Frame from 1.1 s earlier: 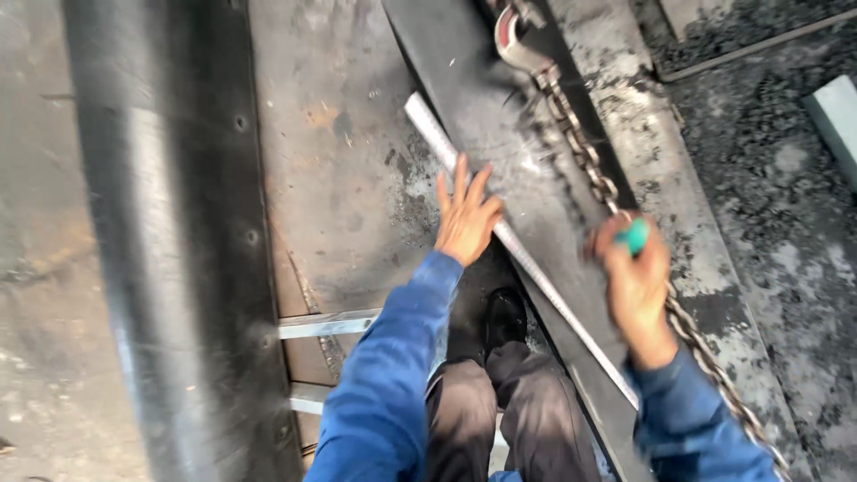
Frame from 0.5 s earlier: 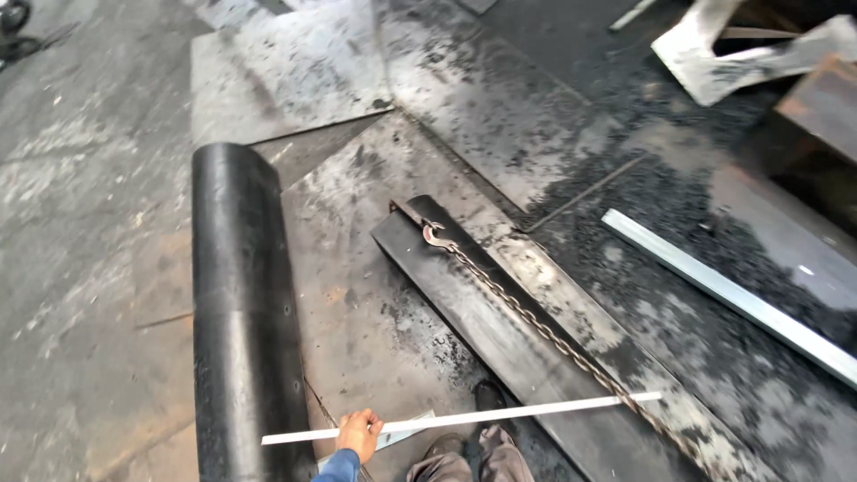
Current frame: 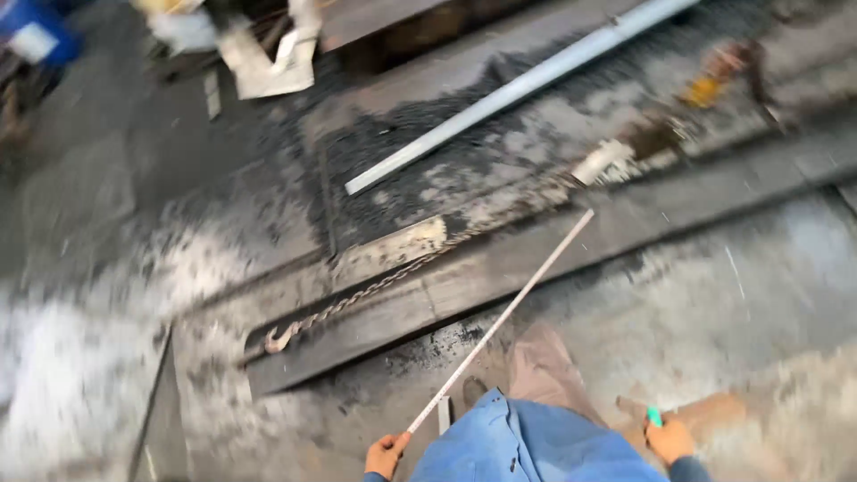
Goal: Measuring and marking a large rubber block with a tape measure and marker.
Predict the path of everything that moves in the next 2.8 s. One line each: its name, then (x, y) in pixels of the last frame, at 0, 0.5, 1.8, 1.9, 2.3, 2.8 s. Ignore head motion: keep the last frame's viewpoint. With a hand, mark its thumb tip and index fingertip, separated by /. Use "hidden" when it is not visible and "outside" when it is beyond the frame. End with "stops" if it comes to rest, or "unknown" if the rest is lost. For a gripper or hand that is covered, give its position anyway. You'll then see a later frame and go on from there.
long flexible steel ruler: (493, 328) (619, 305) outside outside outside outside
green marker: (655, 418) outside outside outside outside outside
left hand: (410, 430)/(409, 436) (534, 314)/(526, 312) outside outside outside outside
right hand: (648, 411)/(649, 415) outside outside outside outside outside

